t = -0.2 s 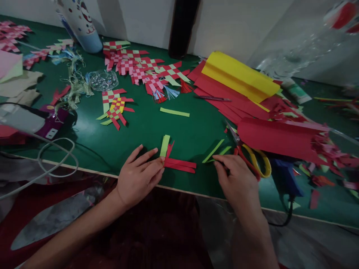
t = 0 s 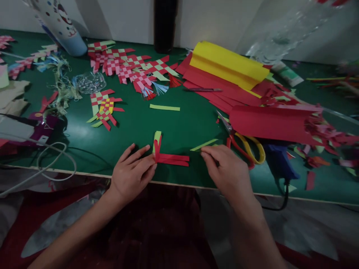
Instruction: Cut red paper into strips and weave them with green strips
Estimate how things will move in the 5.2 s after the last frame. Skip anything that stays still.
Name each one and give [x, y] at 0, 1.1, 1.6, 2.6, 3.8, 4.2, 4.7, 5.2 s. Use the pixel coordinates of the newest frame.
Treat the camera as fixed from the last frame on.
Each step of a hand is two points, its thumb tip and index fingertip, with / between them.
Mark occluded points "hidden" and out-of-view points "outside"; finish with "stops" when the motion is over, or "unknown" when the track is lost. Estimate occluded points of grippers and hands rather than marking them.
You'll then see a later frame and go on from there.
red and green woven paper strips: [165, 158] [158, 157] [158, 156] [159, 156] [163, 157] [162, 157] [157, 158] [157, 157]
folded green paper strip: [204, 146] [172, 154] [170, 152] [168, 151] [163, 152] [158, 154] [159, 156] [162, 160]
left hand: [153, 162]/[155, 163] [152, 163]/[152, 163] [153, 163]/[154, 162] [153, 163]/[154, 162] [156, 164]/[158, 160] [154, 170]/[159, 161] [154, 172]/[160, 165] [151, 170]/[158, 164]
right hand: [205, 153]/[199, 150] [173, 160]/[171, 161] [172, 162]/[169, 161] [173, 161]/[171, 161] [172, 161]/[169, 164] [169, 162]/[167, 166] [157, 169]/[157, 171] [162, 157]/[157, 159]

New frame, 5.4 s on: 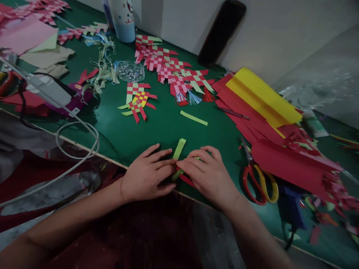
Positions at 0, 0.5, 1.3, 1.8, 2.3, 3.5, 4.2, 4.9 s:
red and green woven paper strips: [179, 166] [182, 166] [181, 166] [183, 168] [185, 169] [184, 168] [183, 165] [188, 170]
folded green paper strip: [184, 168] [190, 167] [188, 164] [185, 158] [186, 158] [185, 156] [191, 177] [179, 191]
left hand: [174, 180]/[176, 172] [173, 173]/[176, 171] [169, 171]/[174, 171] [172, 176]/[176, 173] [172, 177]/[177, 175] [175, 177]/[177, 174] [175, 170]/[177, 170] [176, 171]/[179, 171]
right hand: [184, 166]/[177, 164] [189, 182]/[185, 172] [191, 177]/[189, 168] [186, 175]/[185, 165] [191, 166]/[190, 156] [190, 152]/[189, 143] [196, 176]/[190, 176] [211, 183]/[209, 181]

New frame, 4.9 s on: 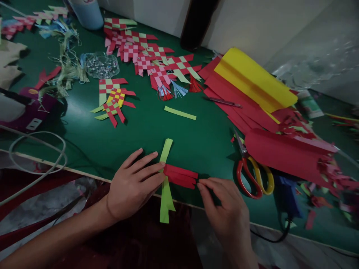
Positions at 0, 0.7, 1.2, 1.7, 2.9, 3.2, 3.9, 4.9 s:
red and green woven paper strips: [175, 174] [174, 174] [172, 170] [163, 166] [165, 164] [166, 163] [170, 172] [173, 171]
folded green paper strip: [166, 200] [166, 200] [170, 193] [174, 175] [182, 170] [181, 169] [175, 164] [173, 160]
left hand: [162, 177]/[166, 176] [161, 178]/[166, 176] [159, 177]/[167, 174] [160, 173]/[162, 169] [162, 175]/[164, 168] [162, 175]/[164, 167] [162, 178]/[164, 155] [164, 180]/[166, 161]
right hand: [202, 185]/[200, 182] [195, 183]/[193, 184] [188, 173]/[186, 164] [180, 167]/[171, 157] [181, 170]/[186, 151] [180, 169]/[182, 150] [181, 169]/[179, 147] [176, 164]/[174, 147]

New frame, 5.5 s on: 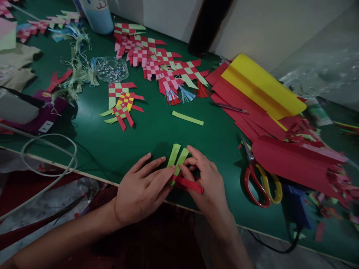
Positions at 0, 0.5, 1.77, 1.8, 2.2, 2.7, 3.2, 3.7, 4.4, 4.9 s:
red and green woven paper strips: [182, 180] [184, 181] [171, 175] [171, 175] [171, 175] [171, 175] [170, 175] [169, 171] [170, 174] [172, 173]
left hand: [169, 183]/[175, 170] [168, 182]/[174, 170] [159, 178]/[174, 167] [159, 178]/[174, 167] [158, 181]/[174, 166] [160, 179]/[174, 164] [160, 178]/[173, 164] [149, 179]/[172, 163] [160, 181]/[166, 174] [160, 178]/[167, 175]
right hand: [184, 165]/[185, 147] [213, 175]/[208, 164] [174, 184]/[173, 183] [174, 183]/[172, 183] [175, 184]/[173, 183] [178, 184]/[175, 184] [174, 184]/[172, 183] [169, 182]/[166, 181] [180, 182]/[175, 180] [180, 182]/[175, 178]

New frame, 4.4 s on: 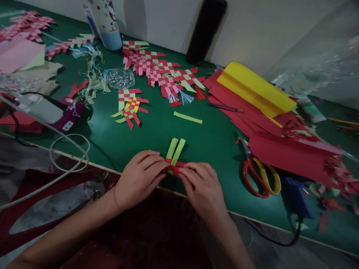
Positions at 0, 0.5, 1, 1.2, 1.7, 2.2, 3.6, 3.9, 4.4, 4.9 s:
left hand: [165, 171]/[170, 165] [165, 168]/[171, 166] [164, 187]/[170, 174] [164, 187]/[170, 173] [166, 188]/[171, 172] [165, 188]/[173, 171] [165, 187]/[171, 171] [165, 187]/[172, 171] [165, 187]/[172, 172] [160, 159]/[176, 159]
right hand: [183, 172]/[178, 171] [183, 172]/[178, 169] [182, 173]/[177, 167] [178, 175]/[171, 169] [187, 172]/[183, 166] [181, 167]/[179, 162] [180, 162]/[177, 160] [181, 165]/[179, 161] [182, 174]/[177, 166] [178, 183]/[174, 171]

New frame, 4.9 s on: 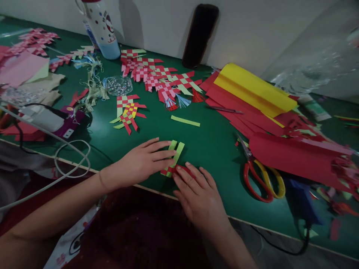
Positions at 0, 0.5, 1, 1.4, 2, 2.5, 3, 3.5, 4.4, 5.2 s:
left hand: [158, 164]/[174, 163] [163, 159]/[172, 158] [165, 171]/[175, 160] [163, 170]/[175, 160] [164, 170]/[175, 160] [164, 170]/[175, 160] [164, 169]/[176, 157] [166, 170]/[177, 154] [165, 171]/[176, 161] [164, 170]/[177, 161]
right hand: [176, 188]/[171, 175] [178, 188]/[172, 175] [177, 188]/[173, 175] [180, 181]/[176, 173] [171, 176]/[173, 173] [170, 175]/[172, 173] [173, 171]/[174, 170] [175, 170]/[174, 165] [174, 183]/[170, 176] [179, 185]/[176, 177]

